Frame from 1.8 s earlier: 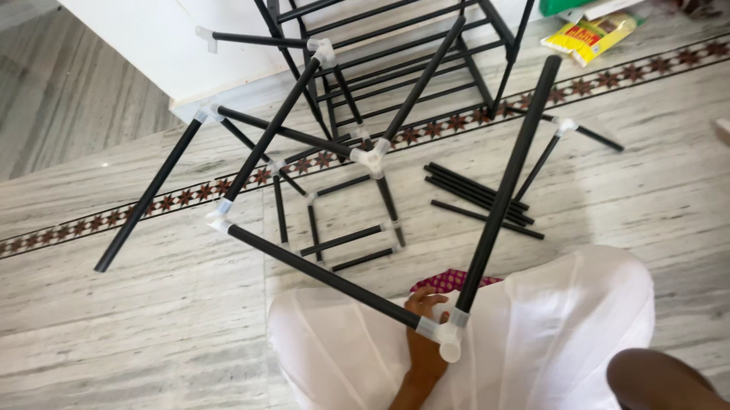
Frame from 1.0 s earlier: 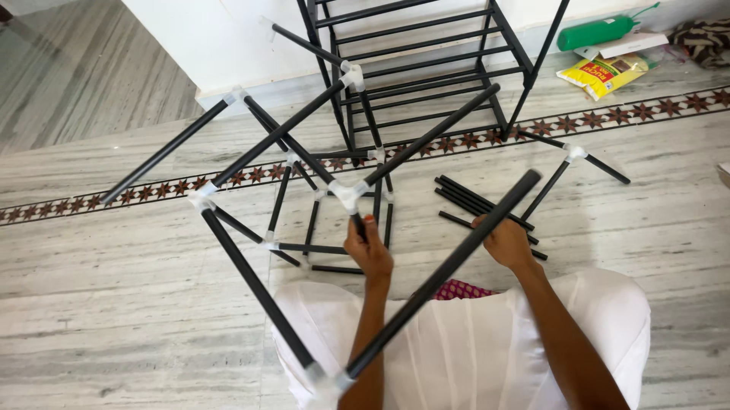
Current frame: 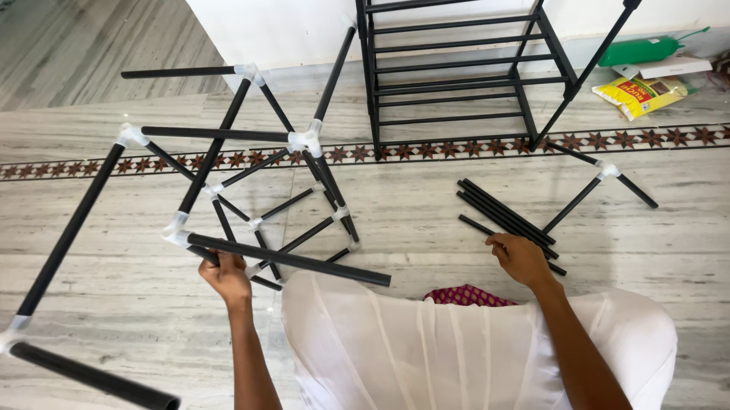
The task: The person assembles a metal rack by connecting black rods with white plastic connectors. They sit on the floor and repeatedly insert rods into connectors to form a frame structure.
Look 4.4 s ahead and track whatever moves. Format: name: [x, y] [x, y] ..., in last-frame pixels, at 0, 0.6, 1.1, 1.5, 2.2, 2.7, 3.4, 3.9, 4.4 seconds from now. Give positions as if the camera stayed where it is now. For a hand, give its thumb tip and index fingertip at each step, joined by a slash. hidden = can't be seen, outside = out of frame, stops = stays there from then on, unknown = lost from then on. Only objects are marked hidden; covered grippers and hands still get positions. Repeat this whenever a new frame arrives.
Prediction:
partly built rack frame of black rods and white connectors: [245, 188] [234, 202] [281, 183] [369, 178] [386, 162] [377, 164] stops
three black rods joined by a white connector: [606, 174] [606, 174] [606, 174] [606, 174] [606, 174] [606, 174] [606, 174] [617, 162] [658, 161]
single black rod: [505, 241] [505, 241] [505, 241] [505, 241] [496, 253] [504, 238] [536, 206] [502, 260] [502, 260]
left hand: [219, 240]/[236, 257] [197, 269]/[193, 295] [251, 230]/[246, 253] [333, 221]/[335, 239] [372, 223]/[352, 218] [387, 246]/[391, 246] [462, 286]/[460, 282] [468, 287]/[466, 284] [464, 284]/[464, 278]
right hand: [498, 247]/[490, 243] [498, 250]/[491, 246] [496, 252]/[489, 248] [495, 251]/[490, 247] [489, 247]/[488, 243] [491, 232]/[494, 226] [525, 221]/[527, 215] [560, 203]/[606, 196] [602, 196]/[603, 191]

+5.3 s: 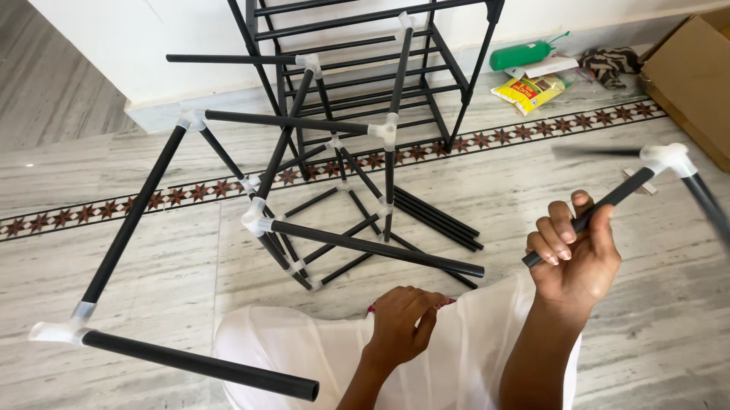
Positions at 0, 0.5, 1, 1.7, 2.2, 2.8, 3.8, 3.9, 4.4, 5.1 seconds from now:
partly built rack frame of black rods and white connectors: [308, 188] [308, 188] [308, 188] [308, 188] [308, 188] [308, 188] [304, 197] [303, 197] [293, 207] [268, 218]
three black rods joined by a white connector: [659, 163] [574, 156] [414, 230] [352, 268] [354, 269] [384, 284] [520, 198] [525, 196] [517, 181] [499, 189]
left hand: [431, 304]/[443, 301] [393, 293]/[403, 288] [357, 267]/[358, 244] [358, 260]/[379, 271] [342, 264]/[360, 279] [392, 284]/[389, 275] [362, 266]/[345, 244] [363, 259]/[335, 238] [331, 252]/[329, 254] [341, 283]/[333, 268]
right hand: [607, 215]/[584, 218] [516, 191]/[512, 178] [386, 259]/[377, 260] [330, 342]/[322, 329] [355, 279]/[369, 257] [385, 280]/[420, 281] [520, 193]/[520, 201] [528, 192]/[526, 198] [511, 188]/[516, 181] [411, 248]/[410, 239]

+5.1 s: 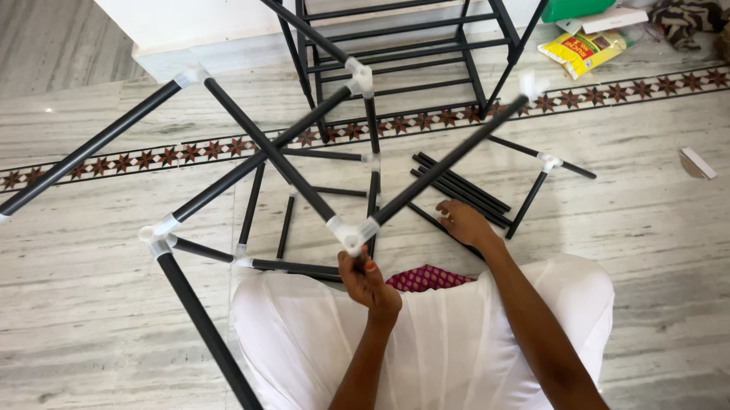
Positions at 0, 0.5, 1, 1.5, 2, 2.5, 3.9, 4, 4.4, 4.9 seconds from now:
partly built rack frame of black rods and white connectors: [291, 182] [295, 192] [337, 200] [346, 158] [331, 139] [293, 165] [310, 173] [319, 171] [335, 169] [333, 167]
single black rod: [451, 232] [451, 232] [451, 232] [451, 232] [451, 232] [455, 219] [527, 210] [537, 213] [538, 218] [530, 222]
left hand: [366, 258]/[358, 241] [368, 273]/[381, 260] [406, 299]/[415, 286] [347, 257]/[364, 238] [297, 222]/[319, 206] [232, 256]/[220, 247] [452, 379]/[433, 359] [461, 394]/[446, 357] [462, 408]/[445, 361] [466, 409]/[433, 386]
right hand: [438, 220]/[438, 210] [442, 223]/[441, 214] [441, 226]/[441, 218] [446, 233]/[449, 222] [438, 250]/[445, 240] [450, 212]/[453, 208] [559, 202]/[533, 208] [565, 209]/[539, 214] [536, 217]/[513, 216] [527, 215]/[505, 214]

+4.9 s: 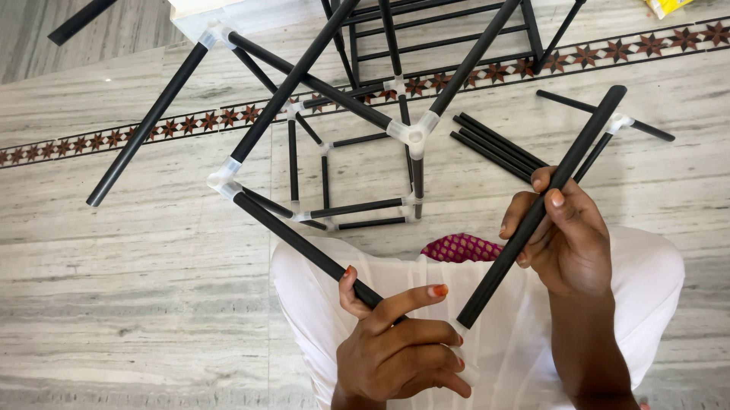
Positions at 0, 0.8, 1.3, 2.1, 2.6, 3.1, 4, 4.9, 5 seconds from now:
partly built rack frame of black rods and white connectors: [331, 137] [329, 139] [327, 141] [320, 141] [319, 137] [322, 140] [285, 173] [272, 175] [276, 177]
single black rod: [543, 206] [535, 213] [519, 212] [486, 226] [502, 232] [490, 228] hidden outside outside
left hand: [476, 389]/[444, 364] [478, 386]/[442, 367] [456, 369]/[437, 353] [470, 374]/[440, 331] [464, 367]/[441, 342] [475, 361]/[449, 328] [337, 315]/[343, 273] [316, 251]/[310, 225] [319, 250]/[314, 225]
right hand: [564, 189]/[537, 187] [548, 205]/[534, 199] [556, 192]/[527, 176] [596, 147]/[562, 119] [611, 144]/[576, 112] [613, 157]/[578, 137] [416, 239]/[413, 199] [406, 258]/[385, 235] [405, 260]/[388, 236]

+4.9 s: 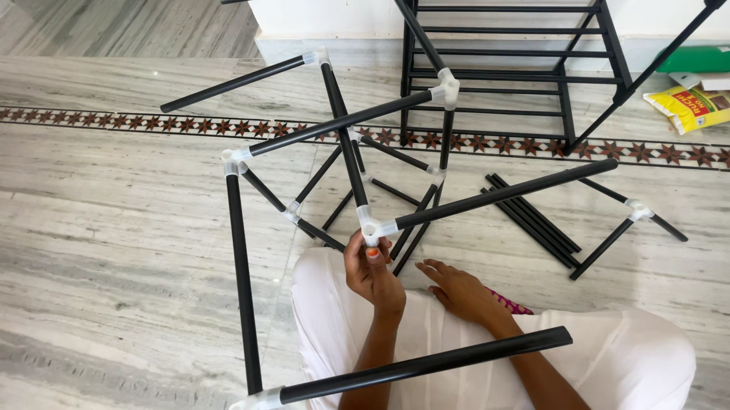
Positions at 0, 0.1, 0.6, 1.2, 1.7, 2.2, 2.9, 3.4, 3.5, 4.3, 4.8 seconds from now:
partly built rack frame of black rods and white connectors: [348, 177] [351, 179] [391, 176] [475, 149] [506, 151] [534, 141] [529, 147] [524, 143] [530, 144] [574, 184] [577, 189]
single black rod: [428, 366] [431, 370] [543, 339] outside outside outside hidden hidden hidden hidden hidden
left hand: [373, 254]/[367, 231] [374, 254]/[370, 232] [447, 249]/[444, 233] [503, 293]/[502, 261] [380, 233]/[372, 230] [312, 182]/[306, 154] [313, 142]/[299, 118] [281, 117]/[304, 96] [287, 114]/[309, 109] [381, 228]/[418, 177] [413, 218]/[435, 190]
right hand: [433, 289]/[417, 262] [432, 291]/[419, 264] [445, 284]/[440, 256] [539, 218]/[549, 208] [517, 227]/[527, 216] [578, 223]/[593, 217] [574, 220]/[609, 199] [412, 306]/[431, 263] [397, 324]/[408, 268] [576, 357]/[548, 328] [494, 343]/[493, 296]

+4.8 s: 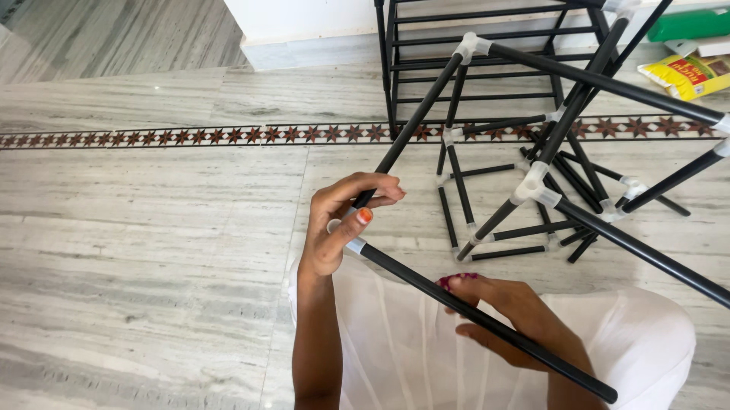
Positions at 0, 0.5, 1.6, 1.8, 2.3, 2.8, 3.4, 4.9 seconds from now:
partly built rack frame of black rods and white connectors: [525, 171] [487, 150] [507, 163] [511, 164] [509, 168] [508, 150] [544, 152] [522, 160]
single black rod: hidden [649, 25] [723, 36] [727, 36] [723, 31] [711, 21] outside outside
left hand: [367, 212]/[392, 183] [356, 178]/[367, 188] [357, 173]/[373, 155] [357, 186]/[381, 162] [355, 181]/[371, 161] [353, 228]/[335, 187] [398, 229]/[387, 213] [390, 181]/[427, 190]
right hand: [463, 330]/[459, 283] [644, 307]/[617, 272] [465, 29]/[481, 56] [464, 27]/[480, 56] [443, 31]/[471, 25] [554, 398]/[544, 322] [598, 379]/[603, 351] [611, 204]/[621, 197]

